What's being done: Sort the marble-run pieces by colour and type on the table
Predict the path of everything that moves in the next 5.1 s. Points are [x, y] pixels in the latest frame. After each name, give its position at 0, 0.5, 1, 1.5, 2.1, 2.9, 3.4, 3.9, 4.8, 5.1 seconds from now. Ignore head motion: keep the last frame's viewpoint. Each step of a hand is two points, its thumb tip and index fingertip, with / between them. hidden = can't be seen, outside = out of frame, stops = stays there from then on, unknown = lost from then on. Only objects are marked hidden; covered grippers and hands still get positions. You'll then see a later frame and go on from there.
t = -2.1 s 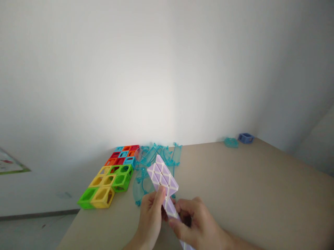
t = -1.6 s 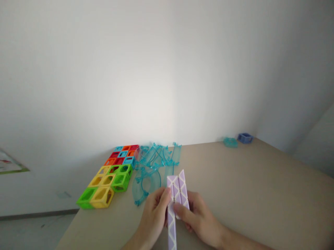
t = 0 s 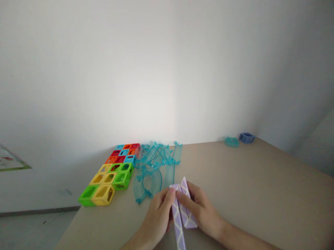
purple and white snake puzzle: [181, 210] [182, 211] [173, 207] [171, 208] [180, 213] [193, 211] [174, 204] [181, 205] [185, 198] [178, 207]
left hand: [175, 188]/[178, 205] [176, 188]/[178, 204] [172, 188]/[174, 214] [172, 186]/[180, 216] [184, 198]/[185, 219] [189, 204]/[188, 221] [175, 189]/[180, 206] [181, 196]/[186, 217] [186, 200]/[187, 214] [183, 193]/[188, 206]
right hand: [177, 193]/[175, 197] [178, 186]/[176, 197] [180, 194]/[182, 199] [183, 200]/[182, 198] [187, 208]/[190, 207] [186, 202]/[188, 220] [185, 188]/[181, 189] [179, 190]/[189, 196] [183, 180]/[184, 199] [180, 184]/[181, 201]

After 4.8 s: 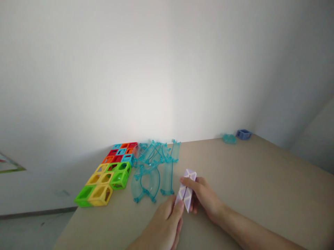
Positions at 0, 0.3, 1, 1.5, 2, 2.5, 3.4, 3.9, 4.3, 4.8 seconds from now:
purple and white snake puzzle: [183, 196] [176, 205] [172, 203] [168, 208] [172, 209] [171, 211] [170, 210] [175, 203] [175, 188] [180, 193]
left hand: [184, 198]/[185, 212] [181, 190]/[187, 203] [170, 186]/[178, 216] [173, 190]/[178, 215] [179, 192]/[182, 208] [177, 188]/[180, 206] [173, 186]/[181, 206] [174, 190]/[187, 209] [172, 187]/[183, 197] [185, 202]/[188, 212]
right hand: [181, 178]/[183, 197] [178, 182]/[179, 198] [183, 192]/[185, 195] [187, 187]/[177, 176] [183, 188]/[176, 190] [180, 194]/[178, 200] [185, 190]/[176, 189] [191, 174]/[181, 173] [192, 169]/[190, 161] [178, 184]/[180, 171]

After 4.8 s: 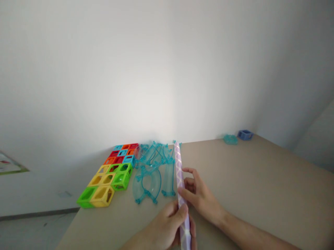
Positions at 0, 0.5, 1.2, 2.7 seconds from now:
purple and white snake puzzle: [181, 194] [208, 191] [186, 189] [106, 237]
left hand: [187, 204]/[189, 213] [199, 230]/[201, 213] [190, 206]/[192, 204] [79, 241]/[93, 222]
right hand: [180, 185]/[181, 172] [197, 168]/[195, 157] [184, 171]/[180, 166] [198, 164]/[194, 163]

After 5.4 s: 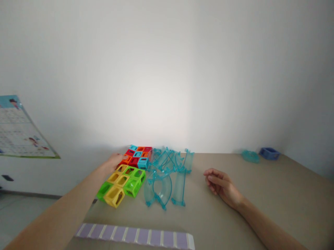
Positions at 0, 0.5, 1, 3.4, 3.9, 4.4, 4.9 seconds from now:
red, blue and orange cube slab: [137, 156] [137, 156] hidden [140, 153] [136, 147] [155, 150] [218, 217]
orange marble-run cube: [146, 155] [146, 155] hidden [146, 150] [140, 145] [161, 154] [233, 213]
right hand: [208, 177]/[206, 176] [207, 176]/[206, 176] [207, 176]/[205, 176] [205, 177]/[205, 177] [205, 177]/[204, 177] [208, 172]/[204, 174] [213, 189]/[201, 180]

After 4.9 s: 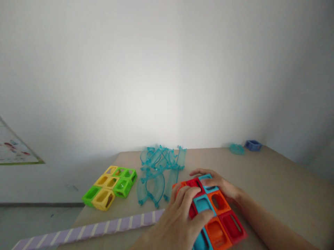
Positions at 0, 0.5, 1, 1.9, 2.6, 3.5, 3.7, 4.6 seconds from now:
red, blue and orange cube slab: [206, 208] [215, 199] [212, 227] [211, 229] [211, 228] [213, 227] [214, 228] [214, 220]
orange marble-run cube: [177, 188] [191, 182] [188, 203] [188, 201] [187, 199] [186, 199] [184, 194] [191, 207]
orange marble-run cube: [219, 203] [228, 192] [230, 230] [231, 235] [229, 233] [229, 233] [230, 234] [218, 209]
left hand: [209, 247]/[212, 212] [184, 223]/[180, 211] [177, 217]/[179, 220] [191, 217]/[190, 222] [189, 211]/[185, 185] [187, 207]/[185, 186] [184, 204]/[179, 184] [191, 218]/[186, 193]
right hand: [203, 183]/[192, 174] [210, 174]/[209, 177] [204, 199]/[210, 201] [189, 192]/[192, 196] [190, 192]/[190, 194] [195, 193]/[182, 180] [193, 191]/[181, 180] [206, 185]/[209, 190]

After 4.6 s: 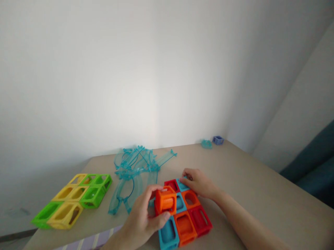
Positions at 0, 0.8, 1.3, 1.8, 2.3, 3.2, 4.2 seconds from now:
red, blue and orange cube slab: [184, 208] [182, 200] [180, 204] [180, 204] [180, 204] [180, 204] [171, 205]
orange marble-run cube: [165, 201] [165, 201] [172, 203] [171, 201] [165, 193] [160, 189] [158, 185]
orange marble-run cube: [190, 199] [189, 189] [188, 188] [192, 182] [190, 172] [176, 182] [172, 179]
left hand: [166, 212]/[162, 189] [164, 210]/[160, 189] [173, 210]/[170, 193] [172, 209]/[168, 192] [168, 205]/[162, 185] [161, 198]/[156, 181] [158, 189]/[153, 181]
right hand: [181, 179]/[183, 182] [183, 181]/[181, 173] [189, 188]/[182, 188] [193, 184]/[190, 187] [189, 174]/[184, 172] [179, 188]/[174, 171] [182, 229]/[187, 217]

